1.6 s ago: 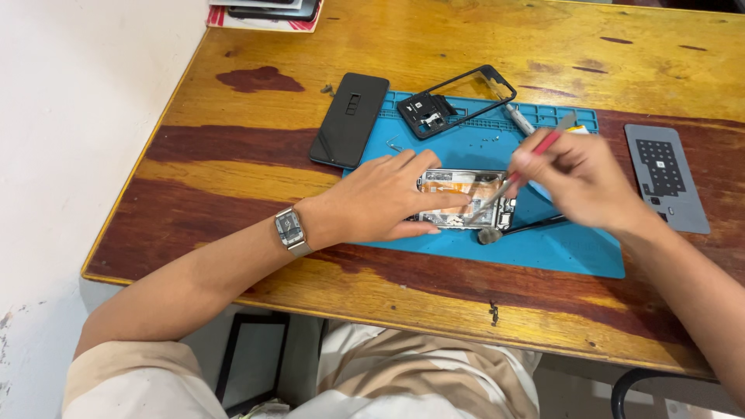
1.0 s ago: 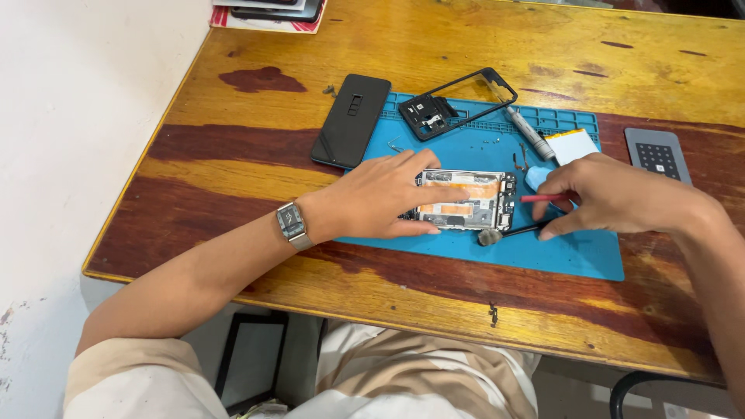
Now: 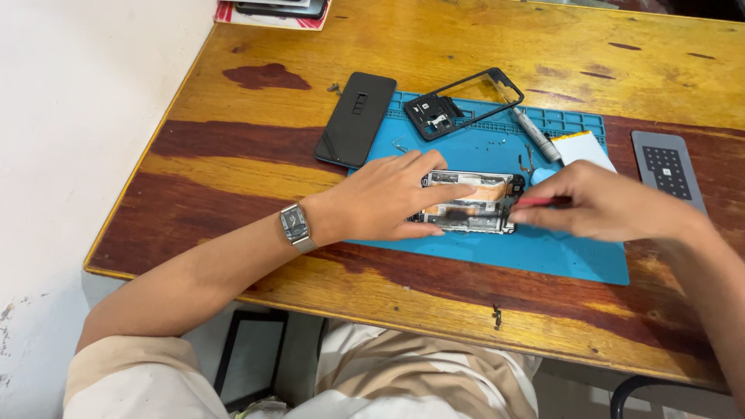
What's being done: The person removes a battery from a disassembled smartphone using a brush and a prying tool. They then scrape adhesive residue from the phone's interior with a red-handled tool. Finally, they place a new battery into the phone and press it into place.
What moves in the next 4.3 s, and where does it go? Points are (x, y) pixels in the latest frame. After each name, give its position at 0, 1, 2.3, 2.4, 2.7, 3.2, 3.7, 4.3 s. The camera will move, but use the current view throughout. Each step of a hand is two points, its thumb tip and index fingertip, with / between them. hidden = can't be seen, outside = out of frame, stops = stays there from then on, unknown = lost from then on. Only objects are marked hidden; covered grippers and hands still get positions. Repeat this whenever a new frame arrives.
red-handled scraper tool: (545, 201) (568, 201) (550, 213) (561, 207) (564, 206) (548, 218) (523, 228) (598, 204)
black cleaning brush: (497, 215) (519, 210) (503, 224) (512, 220) (518, 218) (503, 227) (483, 230) (547, 220)
left hand: (437, 235)/(477, 188) (436, 233)/(473, 189) (435, 235)/(475, 189) (435, 235)/(474, 190) (422, 244)/(470, 191) (437, 231)/(471, 173) (432, 239)/(475, 173) (435, 236)/(478, 173)
right hand: (526, 223)/(519, 217) (543, 221)/(533, 209) (527, 233)/(517, 218) (536, 230)/(529, 218) (543, 228)/(534, 217) (528, 236)/(517, 224) (513, 241)/(503, 226) (578, 232)/(575, 227)

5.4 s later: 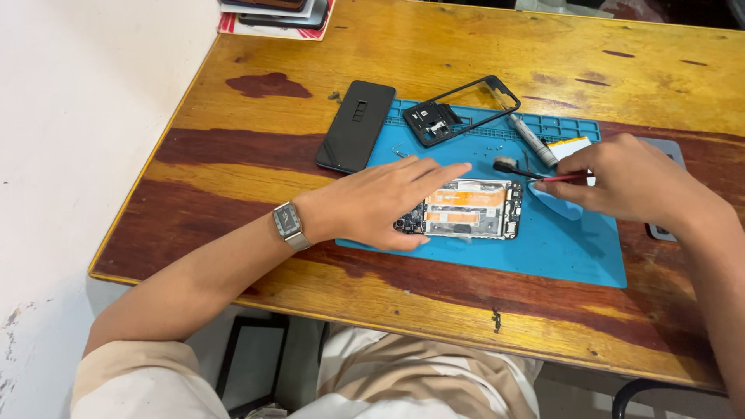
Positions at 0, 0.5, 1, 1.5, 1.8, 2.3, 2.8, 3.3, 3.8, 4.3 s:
red-handled scraper tool: (568, 178) (576, 164) (602, 161) (618, 152) (621, 126) (577, 159) (585, 162) (569, 175) (566, 175) (526, 185)
black cleaning brush: (540, 176) (557, 197) stops
white battery with yellow edges: (570, 150) (570, 150) (585, 168) (597, 157) (580, 144) (550, 177) (549, 188) (540, 194) (539, 197) (527, 188)
opened smartphone chassis: (459, 208) (454, 212) (455, 219) (452, 220) (453, 221) (454, 218) (456, 227) stops
left hand: (421, 241)/(466, 162) (421, 240)/(464, 165) (417, 246)/(464, 168) (419, 250)/(435, 194) (417, 254)/(416, 212) (410, 255)/(415, 214) (402, 251)/(414, 207) (401, 244)/(409, 190) (395, 247)/(401, 203) (391, 244)/(396, 207)
right hand: (539, 190)/(568, 184) (568, 174)/(571, 163) (575, 190)/(614, 160) (593, 158)/(625, 140) (590, 139)/(610, 142) (548, 169)/(564, 163) (554, 172)/(572, 184) (543, 182)/(557, 178) (541, 186)/(560, 178) (512, 196)/(528, 183)

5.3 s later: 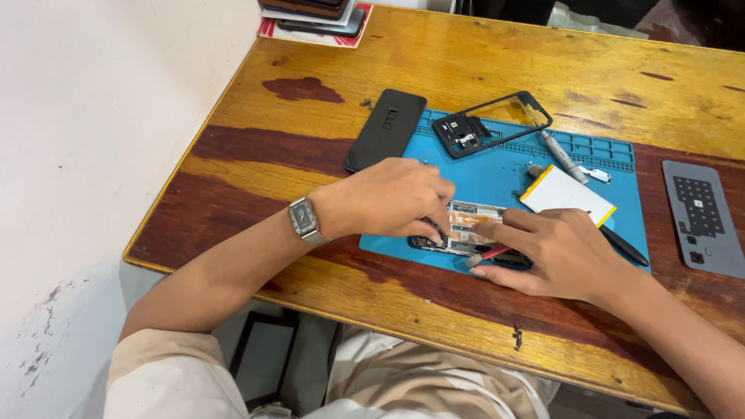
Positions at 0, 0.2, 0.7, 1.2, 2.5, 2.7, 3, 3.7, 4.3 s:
red-handled scraper tool: (496, 253) (500, 248) (501, 244) (505, 244) (591, 194) (570, 200) (535, 252) (524, 245) (532, 240)
white battery with yellow edges: (567, 196) (567, 196) (567, 196) (567, 196) (567, 201) (550, 185) (521, 219) (503, 219) (493, 225)
left hand: (433, 244)/(443, 236) (432, 245)/(442, 236) (425, 238)/(427, 231) (431, 236)/(446, 223) (437, 241)/(438, 203) (443, 236)/(441, 201) (459, 234)/(459, 192) (470, 246)/(471, 188) (457, 256)/(460, 194)
right hand: (483, 275)/(479, 229) (485, 271)/(481, 227) (485, 265)/(489, 227) (486, 265)/(493, 228) (564, 211)/(588, 186) (552, 212)/(567, 191) (526, 253)/(522, 215) (497, 259)/(506, 208) (496, 238)/(495, 211)

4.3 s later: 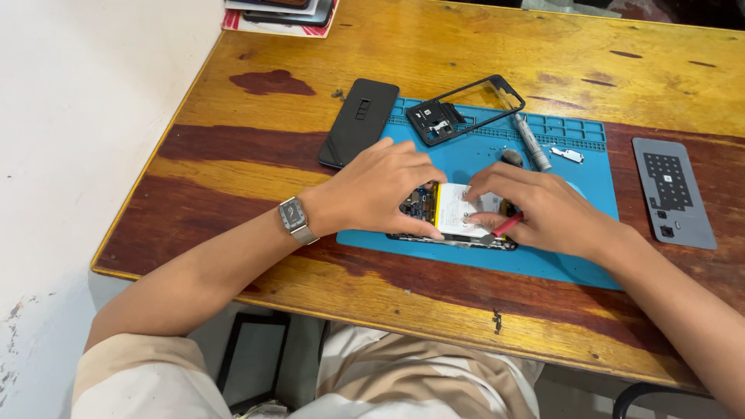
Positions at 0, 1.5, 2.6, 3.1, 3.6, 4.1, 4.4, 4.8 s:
red-handled scraper tool: (509, 226) (498, 235) (507, 234) (510, 235) (507, 236) (509, 235) (507, 238) (478, 248)
white battery with yellow edges: (469, 212) (464, 221) (468, 235) (469, 235) (469, 236) (471, 234) (471, 236) (462, 235)
opened smartphone chassis: (451, 218) (452, 222) (455, 232) stops
left hand: (436, 245)/(437, 184) (423, 216)/(424, 187) (419, 265)/(441, 197) (423, 259)/(435, 202) (423, 262)/(425, 205) (422, 261)/(428, 212) (424, 258)/(425, 214) (420, 262)/(424, 217)
right hand: (474, 225)/(472, 199) (467, 229)/(465, 205) (483, 252)/(479, 206) (491, 253)/(465, 223) (492, 252)/(466, 223) (494, 251)/(468, 223) (489, 254)/(468, 223) (460, 269)/(439, 204)

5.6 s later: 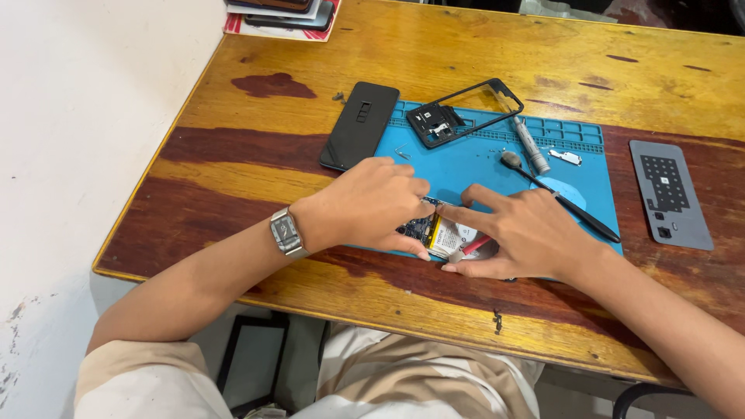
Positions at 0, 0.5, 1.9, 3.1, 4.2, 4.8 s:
red-handled scraper tool: (477, 244) (482, 244) (456, 242) (489, 239) (477, 247) (496, 239)
left hand: (421, 265)/(424, 213) (425, 259)/(418, 208) (419, 265)/(411, 225) (428, 266)/(424, 216) (408, 261)/(426, 192) (416, 276)/(419, 232)
right hand: (451, 275)/(444, 213) (456, 272)/(448, 214) (452, 266)/(444, 214) (472, 260)/(448, 206) (461, 260)/(443, 215) (473, 260)/(460, 200)

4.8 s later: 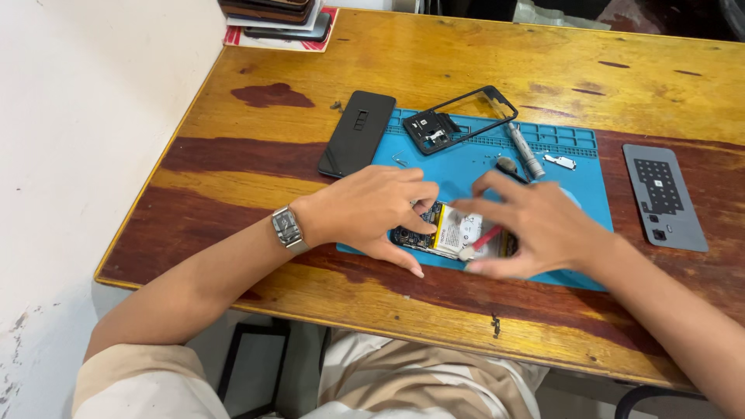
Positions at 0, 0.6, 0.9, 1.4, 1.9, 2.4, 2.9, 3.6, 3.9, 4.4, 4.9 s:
red-handled scraper tool: (487, 239) (540, 171) (547, 178) (539, 190) (555, 189) stops
black cleaning brush: (517, 176) (517, 176) (517, 176) (533, 188) (548, 177) (457, 201) (459, 212) (457, 217) (456, 224) (457, 239) (462, 225)
left hand: (415, 280)/(417, 236) (426, 270)/(444, 194) (401, 262)/(404, 187) (394, 254)/(408, 192) (393, 254)/(403, 189) (394, 255)/(398, 197) (393, 256)/(398, 200) (388, 254)/(395, 198) stops
right hand: (471, 263)/(457, 204) (540, 171)/(547, 160) (541, 195)/(568, 184) (567, 201)/(565, 195) (573, 172)/(592, 193) (469, 211)/(482, 210) (469, 218)/(478, 206) (473, 222)/(486, 225) (468, 232)/(477, 226) (472, 243)/(482, 234) (480, 233)/(494, 229)

